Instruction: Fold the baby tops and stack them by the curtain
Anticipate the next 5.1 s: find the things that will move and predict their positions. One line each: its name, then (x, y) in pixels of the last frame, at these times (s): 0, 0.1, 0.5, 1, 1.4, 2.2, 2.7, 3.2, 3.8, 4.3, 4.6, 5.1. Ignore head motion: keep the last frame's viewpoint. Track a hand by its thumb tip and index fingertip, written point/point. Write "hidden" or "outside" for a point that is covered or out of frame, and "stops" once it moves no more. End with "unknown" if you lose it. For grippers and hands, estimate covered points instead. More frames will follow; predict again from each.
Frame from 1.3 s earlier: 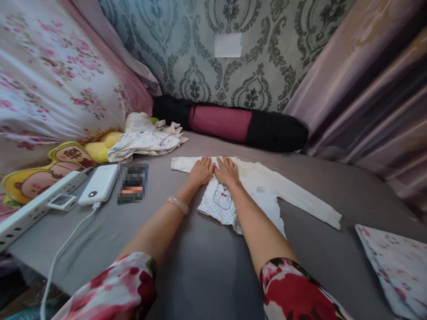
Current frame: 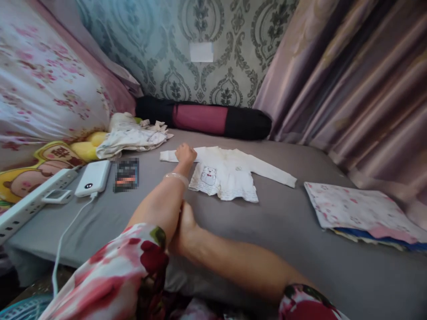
left hand: (192, 150)/(187, 148) (193, 154)/(189, 152) (191, 165)/(190, 161) (197, 193)/(193, 181) (192, 180)/(193, 179) (188, 184)/(191, 179) (181, 186)/(185, 184) (196, 162)/(194, 165) (199, 164)/(197, 164) (196, 165)/(195, 161) (197, 163)/(193, 162) (217, 170)/(214, 164)
right hand: (174, 201)/(157, 206) (176, 209)/(154, 218) (193, 220)/(194, 234) (256, 204)/(255, 193) (254, 191)/(253, 190) (262, 198)/(253, 190) (268, 205)/(256, 202) (250, 170)/(248, 173) (250, 172)/(251, 174) (255, 172)/(255, 171) (253, 171)/(256, 172) (229, 173)/(233, 166)

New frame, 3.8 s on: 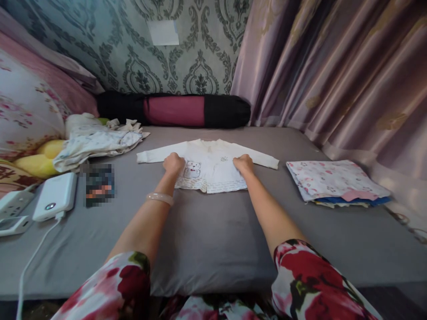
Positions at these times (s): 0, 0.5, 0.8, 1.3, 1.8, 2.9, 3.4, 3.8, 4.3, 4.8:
left hand: (182, 160)/(180, 160) (178, 162)/(178, 157) (179, 159)/(175, 159) (202, 163)/(198, 157) (202, 164)/(198, 157) (206, 187)/(206, 185) (205, 181)/(198, 190) (203, 186)/(206, 185) (212, 189)/(211, 188) (209, 187)/(209, 190)
right hand: (235, 160)/(236, 162) (240, 159)/(240, 158) (238, 159)/(241, 159) (214, 164)/(218, 156) (214, 165)/(218, 156) (216, 190)/(211, 183) (216, 184)/(212, 183) (220, 172)/(219, 172) (215, 174)/(212, 176) (215, 186)/(210, 181)

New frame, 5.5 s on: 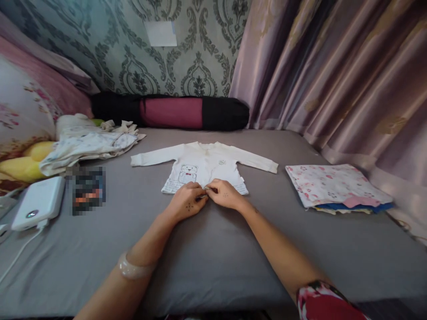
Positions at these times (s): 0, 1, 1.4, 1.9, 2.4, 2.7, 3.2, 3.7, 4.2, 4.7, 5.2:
left hand: (204, 197)/(207, 198) (208, 192)/(214, 183) (209, 194)/(213, 183) (213, 190)/(213, 184) (213, 191)/(211, 178) (213, 190)/(212, 178) (212, 187)/(201, 172) (211, 188)/(201, 172) (208, 186)/(201, 172) (210, 190)/(209, 178) (212, 192)/(212, 180)
right hand: (208, 191)/(206, 196) (215, 175)/(214, 166) (209, 163)/(214, 156) (220, 142)/(219, 144) (219, 141)/(219, 143) (220, 142)/(220, 142) (196, 142)/(196, 143) (197, 140)/(196, 142) (213, 172)/(212, 163) (215, 184)/(215, 171) (219, 175)/(216, 171)

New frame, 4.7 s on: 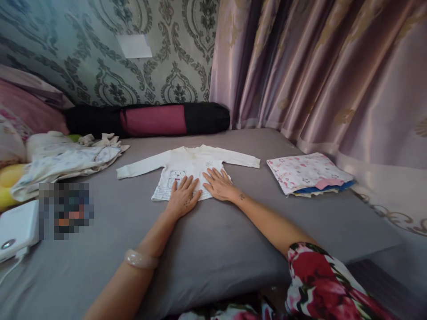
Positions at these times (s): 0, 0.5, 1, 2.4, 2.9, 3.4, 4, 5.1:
left hand: (200, 192)/(198, 180) (202, 194)/(201, 182) (202, 193)/(201, 182) (216, 160)/(215, 153) (220, 162)/(216, 150) (220, 163)/(215, 150) (195, 152)/(193, 151) (188, 158)/(190, 153)
right hand: (204, 185)/(203, 173) (208, 176)/(204, 173) (254, 158)/(257, 155) (245, 143)/(247, 144) (240, 134)/(241, 132) (224, 136)/(225, 134) (217, 143)/(219, 140) (198, 158)/(196, 155)

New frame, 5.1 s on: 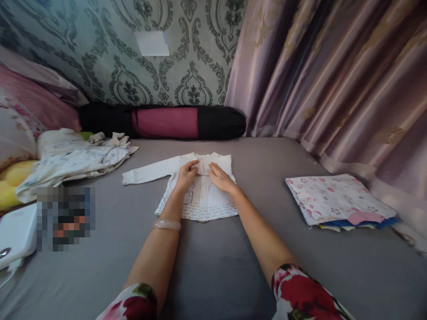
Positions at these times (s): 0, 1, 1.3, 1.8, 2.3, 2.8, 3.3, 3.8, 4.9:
left hand: (197, 168)/(199, 161) (192, 170)/(197, 163) (192, 170)/(197, 162) (192, 172)/(194, 161) (194, 168)/(197, 163) (202, 171)/(196, 166) (206, 175)/(195, 165) unknown
right hand: (208, 169)/(206, 164) (216, 165)/(224, 159) (219, 166)/(227, 158) (219, 166)/(227, 159) (201, 165)/(203, 158) (207, 164)/(212, 157) (217, 157)/(217, 156) (215, 152)/(215, 153) (193, 152)/(193, 153)

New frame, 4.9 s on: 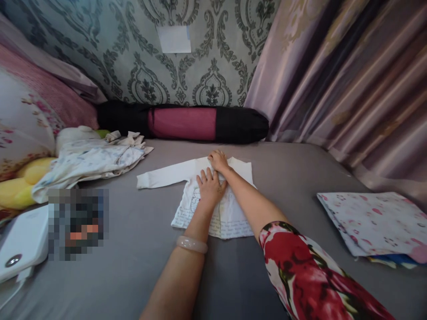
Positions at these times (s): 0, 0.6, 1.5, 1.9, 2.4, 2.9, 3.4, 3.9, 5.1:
left hand: (225, 181)/(214, 171) (218, 178)/(213, 170) (208, 172)/(202, 165) (165, 172)/(159, 170) (149, 182)/(138, 182) (148, 160)/(143, 159) (173, 149)/(168, 154) (219, 159)/(216, 161) (200, 175)/(201, 164)
right hand: (210, 157)/(209, 157) (221, 170)/(224, 162) (231, 170)/(235, 161) (203, 175)/(207, 166) (200, 171)/(198, 169) (188, 175)/(192, 170) (184, 172)/(191, 163) (230, 162)/(217, 167) (235, 172)/(236, 168)

